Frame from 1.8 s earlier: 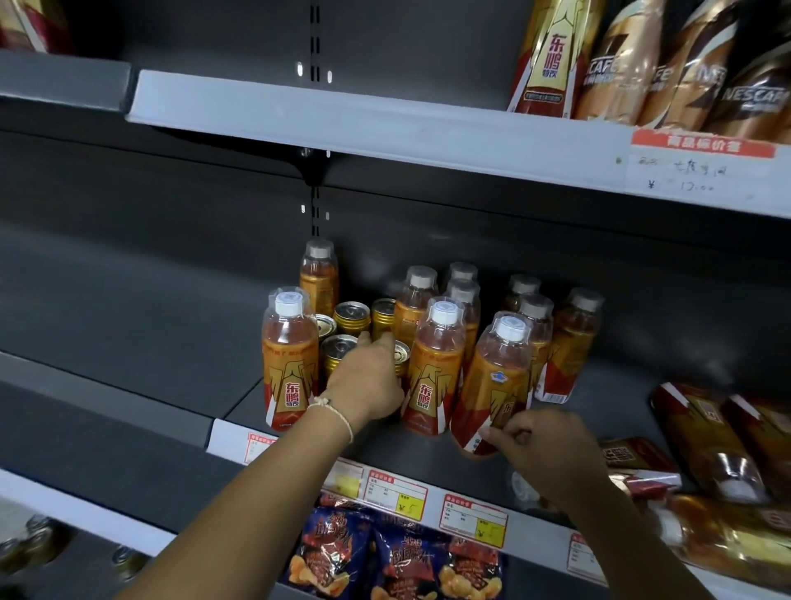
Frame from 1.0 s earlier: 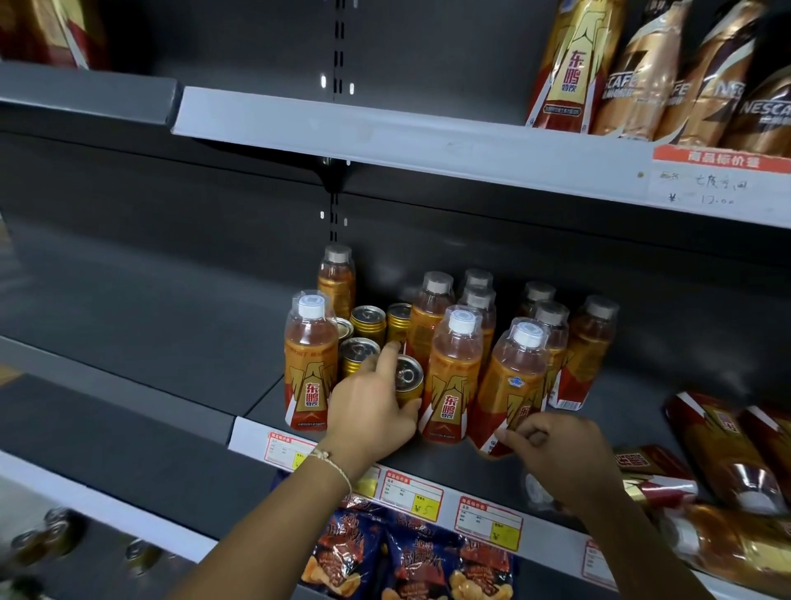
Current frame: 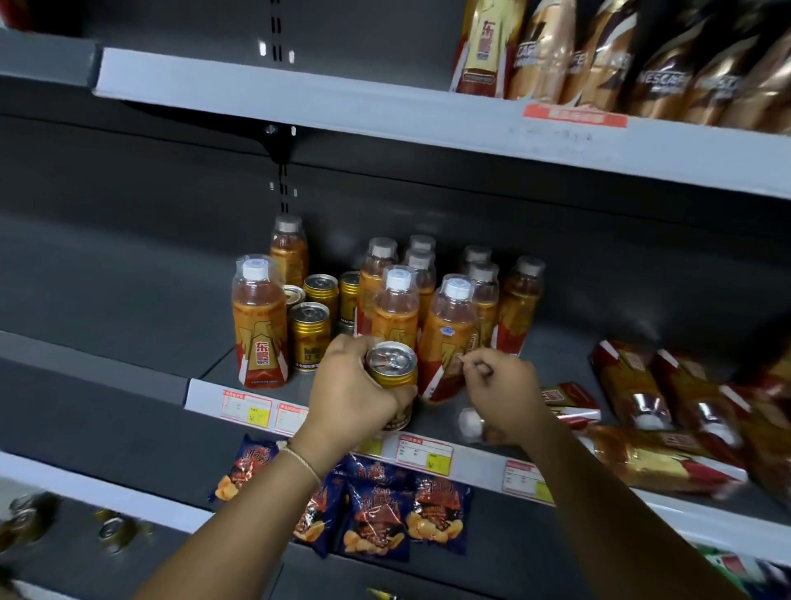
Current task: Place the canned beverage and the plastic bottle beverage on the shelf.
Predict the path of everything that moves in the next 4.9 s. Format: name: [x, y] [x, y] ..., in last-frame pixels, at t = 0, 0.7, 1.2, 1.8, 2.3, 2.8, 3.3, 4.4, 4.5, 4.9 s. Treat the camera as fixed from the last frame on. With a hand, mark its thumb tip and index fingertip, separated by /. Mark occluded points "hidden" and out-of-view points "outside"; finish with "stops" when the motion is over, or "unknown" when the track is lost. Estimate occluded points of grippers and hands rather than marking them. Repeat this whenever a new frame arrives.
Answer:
gold drink can: [392, 384] outside outside outside outside outside outside outside stops
left hand: [416, 386]/[389, 344] outside outside outside outside outside outside outside outside outside
right hand: [472, 365]/[463, 372] outside outside outside outside outside outside outside outside outside

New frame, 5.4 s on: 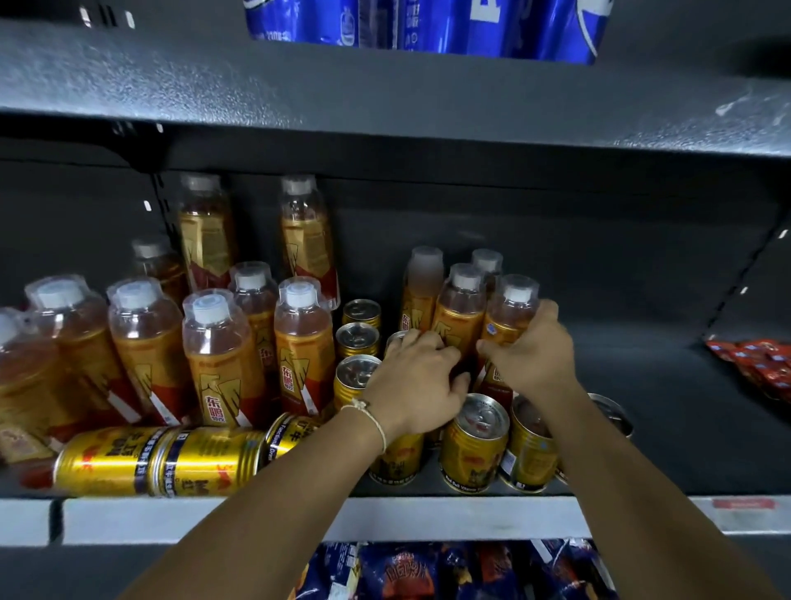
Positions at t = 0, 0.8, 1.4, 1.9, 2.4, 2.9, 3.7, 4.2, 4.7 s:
orange drink plastic bottle: [504, 336] [476, 306] [10, 379] outside outside outside outside outside outside
left hand: [466, 372]/[454, 364] [403, 375]/[404, 348] [13, 450]/[37, 416] outside outside outside outside outside outside
right hand: [481, 342]/[528, 310] [455, 345]/[487, 247] [44, 431]/[18, 287] outside outside outside outside outside outside

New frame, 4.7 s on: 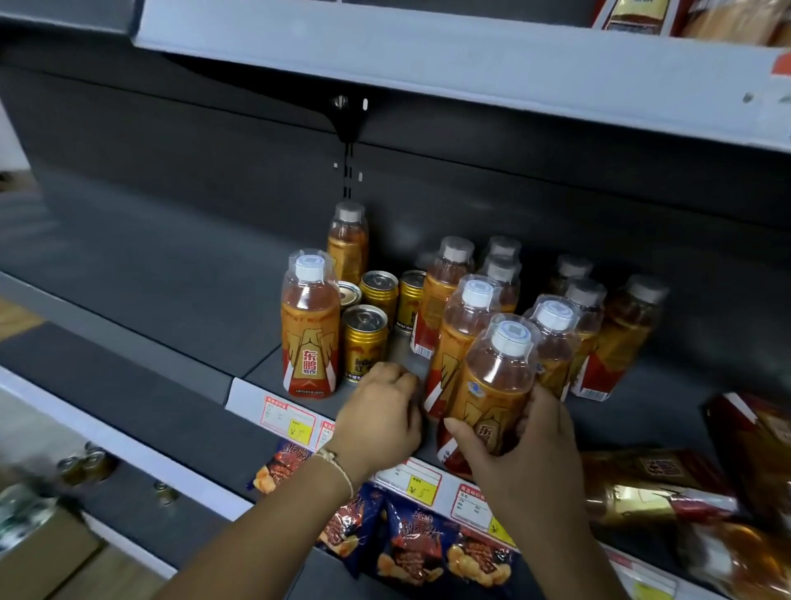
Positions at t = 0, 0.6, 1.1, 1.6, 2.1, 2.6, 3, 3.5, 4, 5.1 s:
gold drink can: [365, 341] [367, 325] [365, 327] [412, 352] [403, 372] [401, 352] [571, 448] outside hidden outside
orange drink plastic bottle: [488, 396] [513, 406] [497, 404] [476, 403] [465, 401] [509, 386] [509, 386] hidden hidden hidden
left hand: [414, 400]/[416, 382] [392, 350]/[376, 298] [387, 350]/[377, 315] [421, 354]/[396, 322] [419, 365]/[383, 322] [428, 365]/[385, 305] [649, 492]/[557, 373] outside unknown
right hand: [449, 424]/[517, 380] [451, 432]/[502, 407] [449, 422]/[495, 410] [445, 424]/[492, 412] [444, 423]/[491, 423] [477, 435]/[509, 420] [652, 544]/[666, 480] outside unknown

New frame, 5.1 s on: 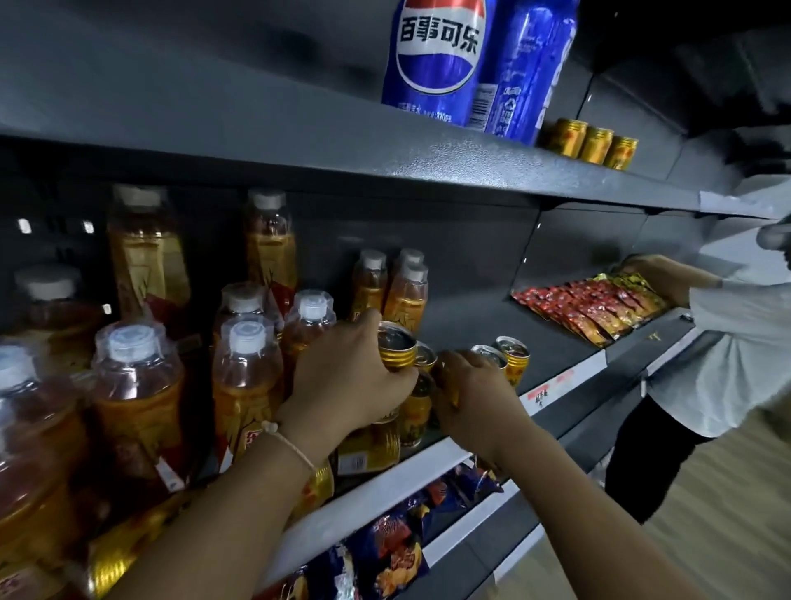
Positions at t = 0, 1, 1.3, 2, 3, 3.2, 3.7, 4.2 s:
gold drink can: [394, 361] [455, 310] [458, 313] [449, 336] [449, 340] stops
orange drink plastic bottle: [405, 301] [405, 301] [405, 301] [405, 301] [405, 301] [405, 301] [408, 297] [420, 291]
left hand: [422, 358]/[390, 321] [475, 311]/[451, 289] [482, 311]/[456, 295] [456, 342]/[445, 329] [459, 339]/[445, 334] [449, 308]/[438, 314] [438, 302]/[401, 301] [443, 291]/[417, 300]
right hand: [434, 387]/[433, 360] [482, 355]/[467, 359] [493, 349]/[496, 358] [497, 353]/[495, 364] [489, 361]/[494, 364] stops

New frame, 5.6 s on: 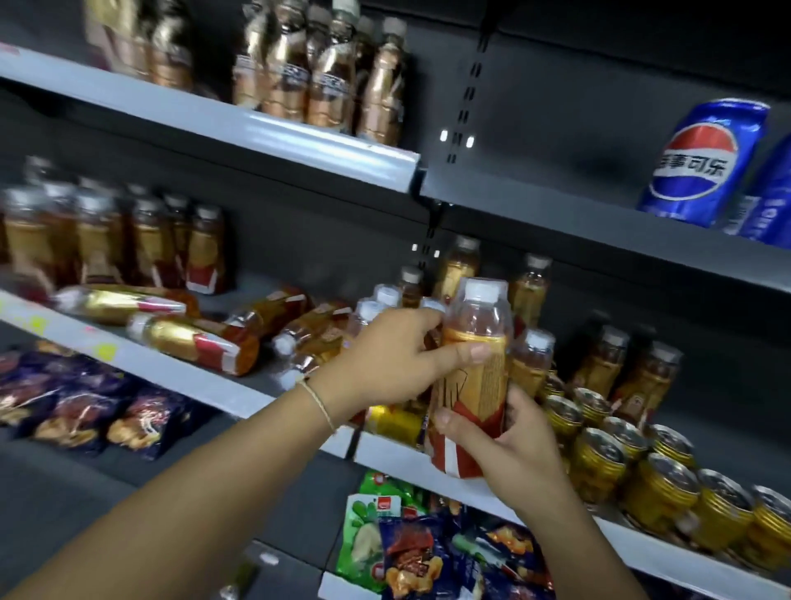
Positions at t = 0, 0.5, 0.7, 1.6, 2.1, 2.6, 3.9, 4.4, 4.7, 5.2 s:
orange drink plastic bottle: [471, 376] [241, 331] [169, 304] [19, 235] outside outside [9, 214] [30, 194] stops
orange drink plastic bottle: hidden outside outside outside outside outside outside outside outside [15, 232]
left hand: [488, 345]/[461, 345] [218, 285]/[237, 306] [130, 283]/[151, 282] outside outside outside outside outside outside outside/[3, 242]
right hand: [441, 416]/[457, 381] [227, 383]/[255, 349] [148, 356]/[187, 326] outside/[43, 267] outside outside [8, 265]/[41, 244] [9, 280]/[43, 252] [5, 280]/[39, 240] outside/[37, 239]

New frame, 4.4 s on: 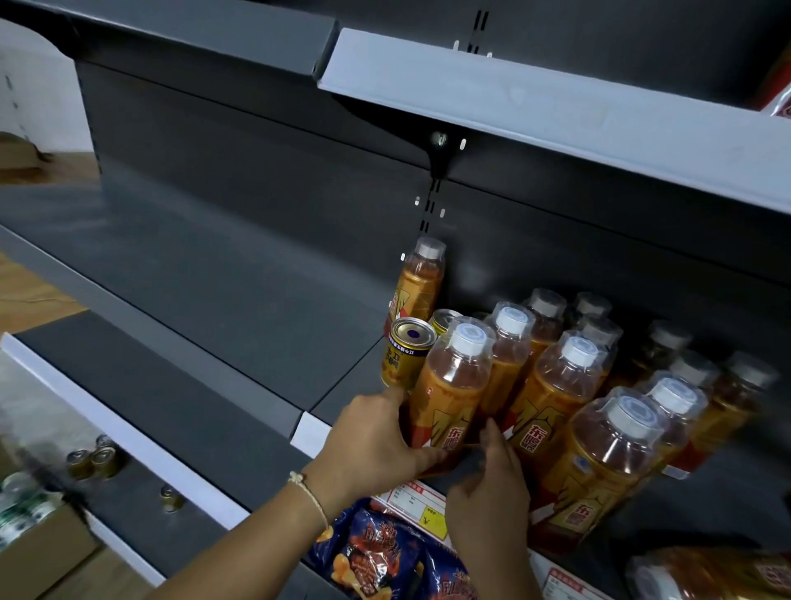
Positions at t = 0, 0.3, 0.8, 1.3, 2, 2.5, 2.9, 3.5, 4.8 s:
upside-down gold can: [407, 354] [407, 354] [407, 354] [412, 350] [433, 359] [415, 343] [446, 415] outside hidden
orange drink plastic bottle: [447, 393] [459, 393] [472, 399] [475, 403] [473, 402] [472, 401] [472, 401] [472, 401] hidden
left hand: [451, 454]/[418, 411] [459, 451]/[435, 410] [452, 465]/[447, 409] [411, 352]/[404, 328] [445, 363]/[418, 329] [440, 359]/[399, 320] [508, 441]/[439, 379] unknown
right hand: [467, 478]/[483, 416] [480, 489]/[514, 419] [476, 489]/[506, 414] [440, 448]/[500, 413] [438, 446]/[505, 415] [441, 442]/[507, 414] [503, 554]/[541, 470] outside unknown

